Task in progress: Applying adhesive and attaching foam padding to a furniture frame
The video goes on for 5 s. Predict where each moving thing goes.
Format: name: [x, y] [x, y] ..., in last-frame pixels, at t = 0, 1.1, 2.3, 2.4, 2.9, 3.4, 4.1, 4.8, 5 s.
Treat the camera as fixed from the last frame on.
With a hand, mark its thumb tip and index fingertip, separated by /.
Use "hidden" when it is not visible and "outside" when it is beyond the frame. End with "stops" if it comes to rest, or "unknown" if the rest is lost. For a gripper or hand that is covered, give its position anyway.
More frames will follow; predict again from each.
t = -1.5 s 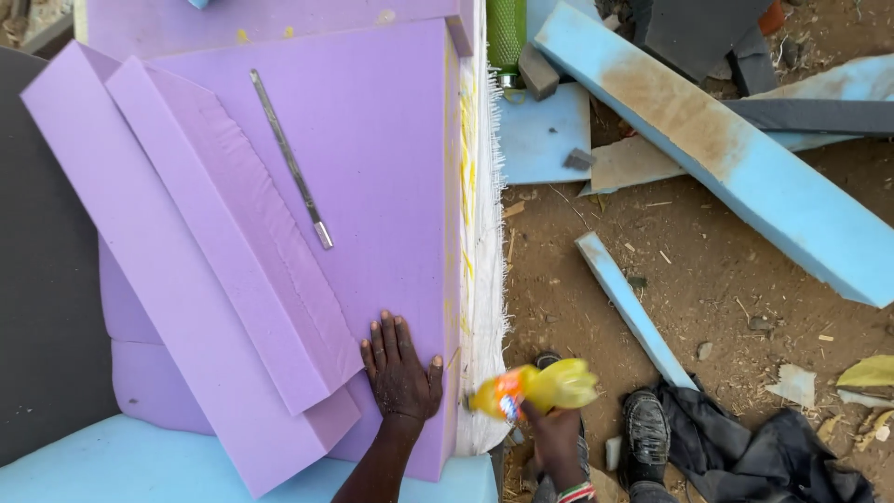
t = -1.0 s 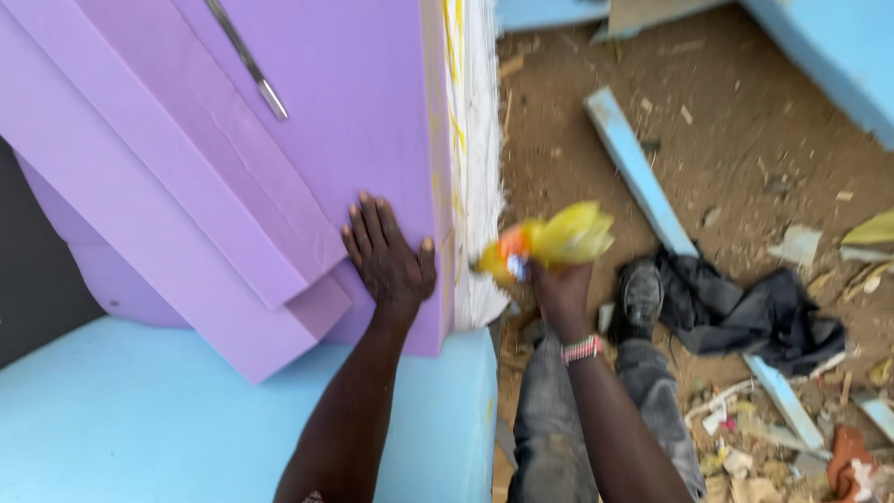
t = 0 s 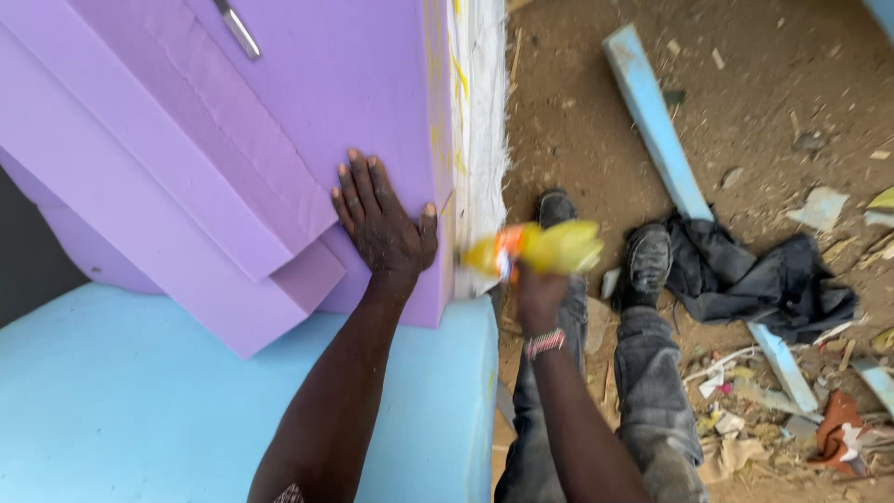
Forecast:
Fanta bottle of yellow glue: [531, 250] [532, 286] [559, 129] [547, 105] [552, 25] [556, 24] [541, 208] [887, 16] outside
right hand: [505, 256]/[532, 239] [509, 282]/[532, 271] [524, 135]/[579, 107] [517, 113]/[567, 87] [517, 36]/[564, 6] [523, 27]/[565, 3] [522, 213]/[554, 181] [886, 43]/outside outside

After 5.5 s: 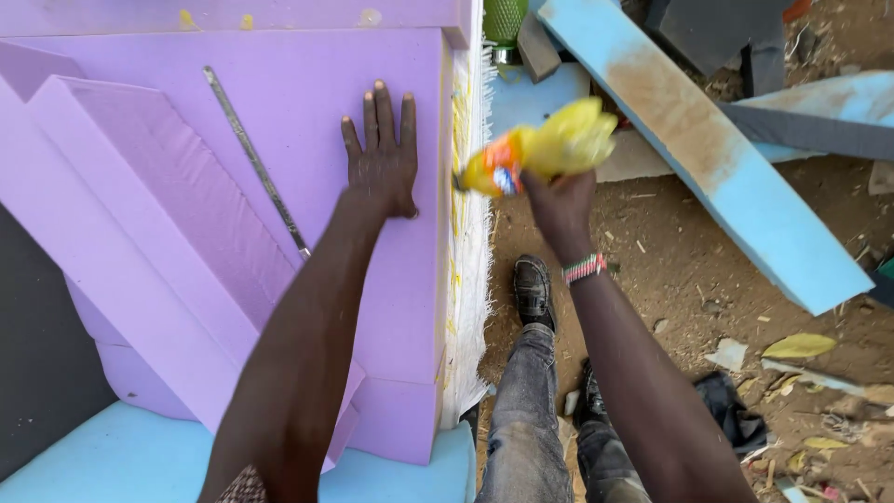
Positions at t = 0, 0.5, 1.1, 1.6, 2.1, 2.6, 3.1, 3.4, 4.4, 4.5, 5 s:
Fanta bottle of yellow glue: [535, 151] [535, 160] [540, 107] [538, 64] [538, 59] outside stops
purple foam strip: hidden hidden hidden hidden hidden hidden outside outside [604, 59] [621, 126] [595, 208]
left hand: [411, 209]/[402, 102] [418, 225]/[412, 99] [421, 228]/[411, 101] [420, 226]/[411, 101] [409, 224]/[412, 103] [409, 186]/[417, 118] [419, 230]/[421, 109] [411, 199]/[416, 115] [607, 114]/[581, 47] [620, 176]/[603, 109] [665, 134]/[653, 63]
right hand: [518, 166]/[540, 143] [514, 153]/[542, 145] [515, 116]/[551, 102] [520, 65]/[557, 63] [515, 48]/[527, 56] [374, 34]/[386, 44] outside outside outside outside outside

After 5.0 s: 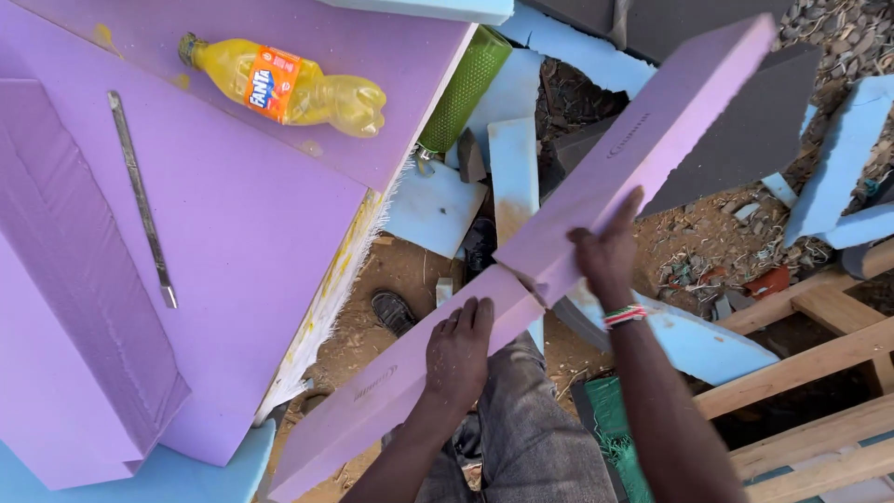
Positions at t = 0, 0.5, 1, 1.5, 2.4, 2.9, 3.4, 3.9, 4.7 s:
purple foam strip: [405, 380] [299, 455] [303, 435] [342, 385] [322, 315] [324, 315] [323, 324] [324, 306] [327, 315]
purple foam slab with printed logo: [640, 154] [639, 189] [315, 182] stops
left hand: [468, 342]/[480, 300] [379, 452]/[388, 395] [265, 459]/[277, 401] [355, 380]/[345, 331] [348, 278]/[338, 261] [359, 263]/[346, 243] [376, 242]/[330, 234] [356, 276]/[298, 267] [307, 384]/[282, 397]
right hand: [575, 228]/[643, 186] [632, 269]/[715, 203] [394, 367]/[391, 311] [381, 298]/[396, 254] [399, 219]/[385, 186] [394, 194]/[397, 191] [373, 250]/[386, 189] [379, 218]/[368, 200] [353, 293]/[325, 255]

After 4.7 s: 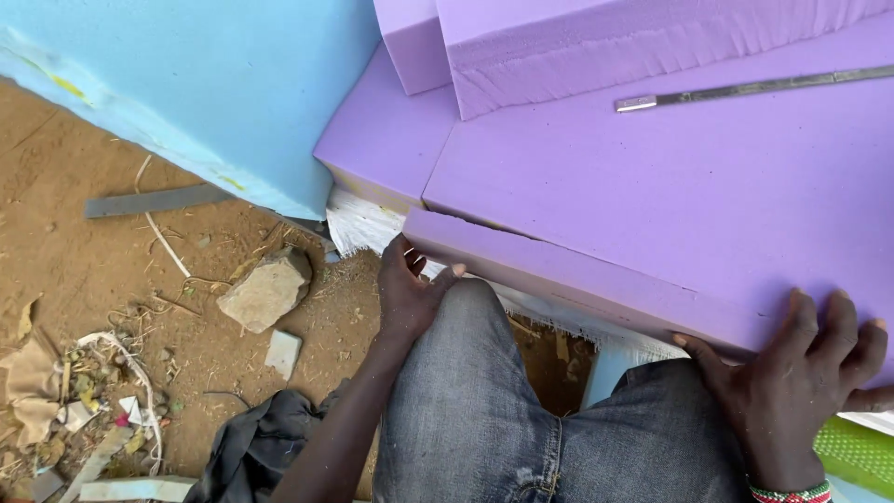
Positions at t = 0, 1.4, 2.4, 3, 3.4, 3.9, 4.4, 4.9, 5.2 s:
purple foam strip: [643, 300] [628, 291] [641, 298] [648, 308] [649, 305] [604, 274] [554, 266] [575, 270] [587, 269]
left hand: [465, 267]/[421, 229] outside [476, 229]/[402, 209] [477, 213]/[431, 239] [498, 215]/[446, 252] [493, 217]/[484, 225] [644, 331]/[604, 343] [656, 321]/[609, 294] [651, 322]/[613, 310]
right hand: [683, 340]/[802, 300] [482, 263]/[485, 190] [510, 272]/[529, 203] [552, 288]/[590, 209] [545, 288]/[583, 217] [590, 301]/[639, 233] [723, 329]/[812, 320] [815, 375]/[823, 366] [832, 358]/[821, 368]

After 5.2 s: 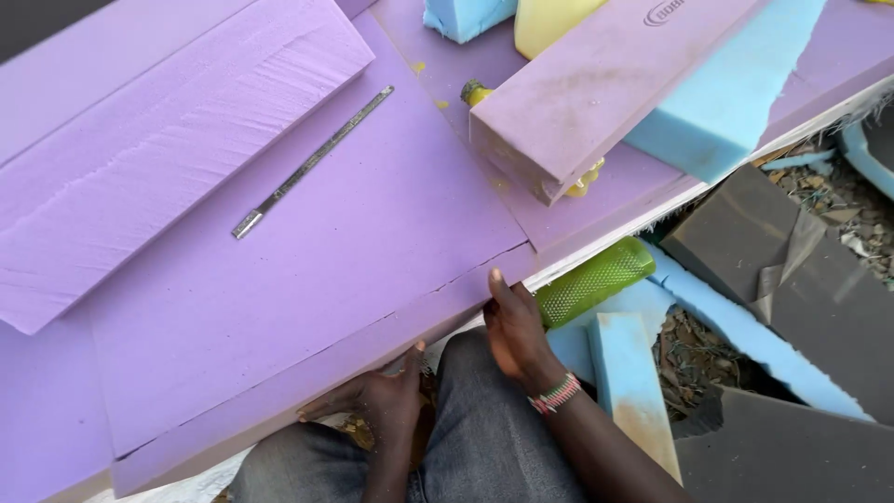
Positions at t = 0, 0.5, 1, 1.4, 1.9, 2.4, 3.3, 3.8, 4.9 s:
long thin metal blade: [313, 161] [313, 161] [313, 161] [313, 161] [313, 161] [313, 161] [332, 142] [343, 131] [162, 432]
purple foam strip: [328, 366] [376, 339] [393, 332] [376, 382] [340, 376] stops
left hand: [416, 345]/[397, 356] [420, 361]/[336, 305] [394, 348]/[344, 281] [410, 352]/[379, 283] [427, 341]/[388, 281] [424, 377]/[337, 339] [147, 457]/[188, 462] [198, 372]/[184, 449] [230, 463]/[258, 446]
right hand: [494, 281]/[501, 287] [463, 314]/[488, 245] [487, 278]/[481, 245] [474, 282]/[461, 255] [453, 259]/[456, 227] [304, 195]/[296, 169] [298, 210]/[345, 159] [308, 218]/[344, 164] [165, 384]/[172, 383]

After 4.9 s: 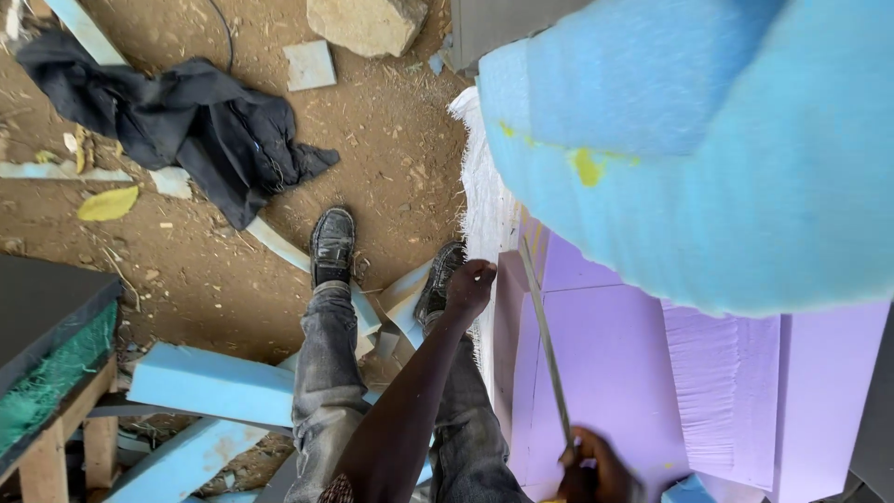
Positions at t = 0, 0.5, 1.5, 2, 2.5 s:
long thin metal blade: [549, 349] [523, 281] [524, 295] [526, 299] [531, 317]
right hand: [576, 460]/[574, 428] [553, 345]/[542, 308] [565, 358]/[545, 328] [565, 363]/[548, 332] [553, 396]/[558, 394]

